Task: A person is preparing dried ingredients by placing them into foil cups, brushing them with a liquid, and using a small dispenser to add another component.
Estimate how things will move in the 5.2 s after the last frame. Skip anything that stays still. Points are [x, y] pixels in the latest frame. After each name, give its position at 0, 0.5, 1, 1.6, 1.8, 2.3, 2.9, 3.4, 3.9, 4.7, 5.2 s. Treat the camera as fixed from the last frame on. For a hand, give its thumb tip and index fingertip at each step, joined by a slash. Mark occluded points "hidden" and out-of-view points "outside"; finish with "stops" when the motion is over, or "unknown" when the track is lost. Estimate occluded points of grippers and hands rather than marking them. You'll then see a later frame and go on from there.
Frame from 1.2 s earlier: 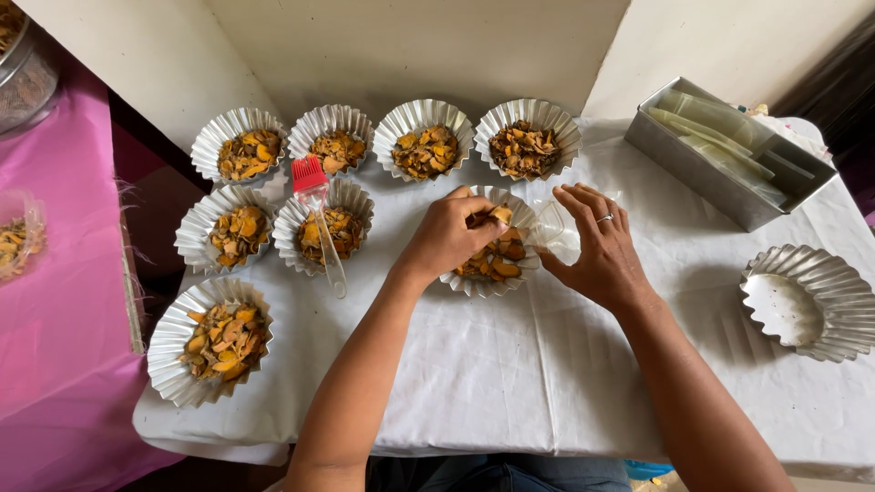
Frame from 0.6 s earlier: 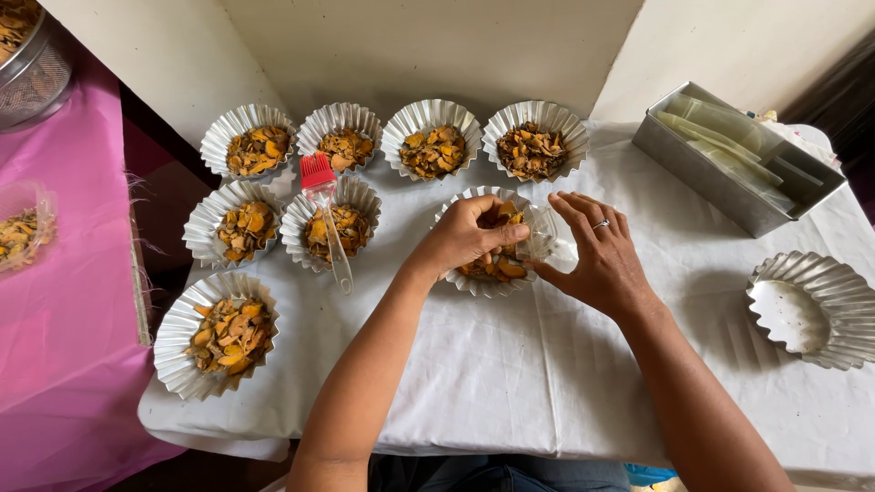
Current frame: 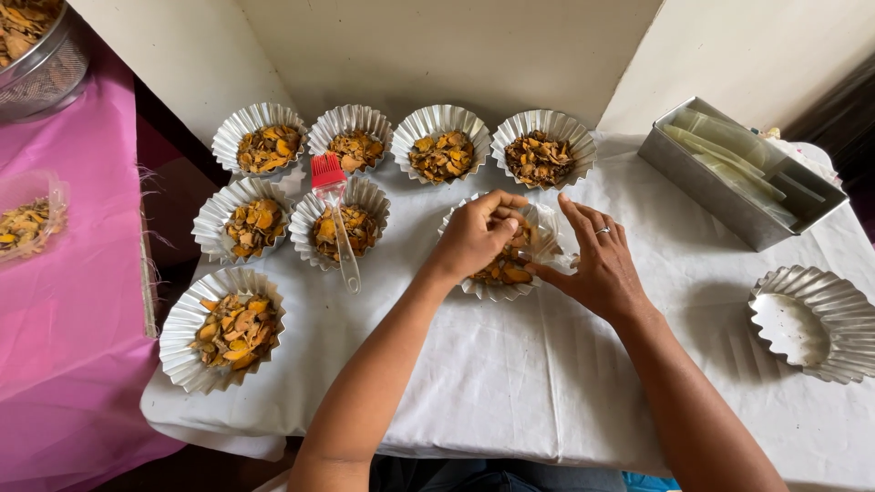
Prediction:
small clear plastic bag: [548, 238] [573, 232] [606, 221] [582, 231] [567, 237] [586, 231] [562, 229] [560, 229] [557, 233] stops
pinch of dried orange-brown slices: [550, 239] [573, 238] [613, 236] [590, 246] [578, 255] [593, 243] [572, 246] [574, 244] [572, 247] stops
left hand: [514, 223]/[527, 202] [510, 211]/[536, 189] [487, 227]/[486, 219] [515, 218]/[507, 224] [541, 230]/[538, 235] [525, 252]/[515, 243] [543, 221]/[538, 221] [512, 212]/[519, 200] [509, 268]/[497, 256] [503, 223]/[504, 217] [489, 232]/[485, 233]
right hand: [531, 269]/[561, 193] [546, 254]/[627, 172] [574, 237]/[619, 185] [555, 257]/[592, 190] [541, 268]/[580, 194] [556, 254]/[607, 182] [538, 262]/[575, 192] [539, 258]/[586, 191] [535, 261]/[578, 192] stops

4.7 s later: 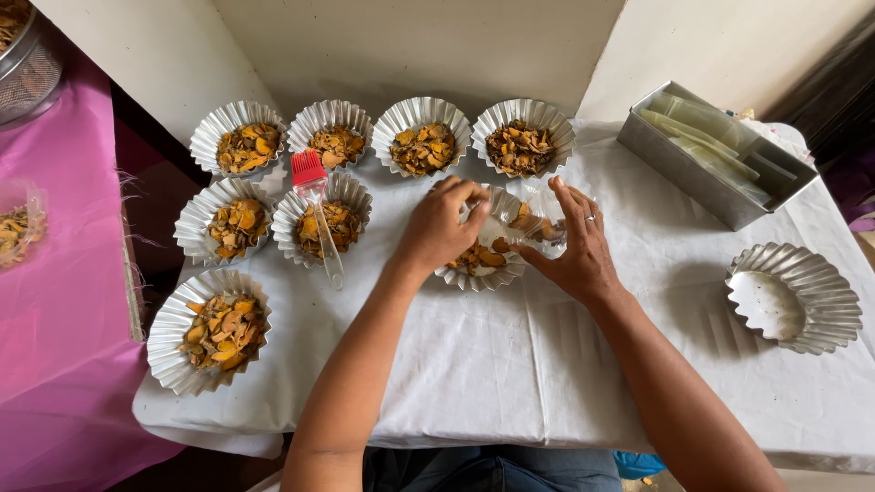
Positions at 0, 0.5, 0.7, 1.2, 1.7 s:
left hand: [484, 214]/[486, 208] [472, 224]/[469, 225] [487, 196]/[488, 191] [465, 236]/[451, 230] [479, 231]/[472, 224]

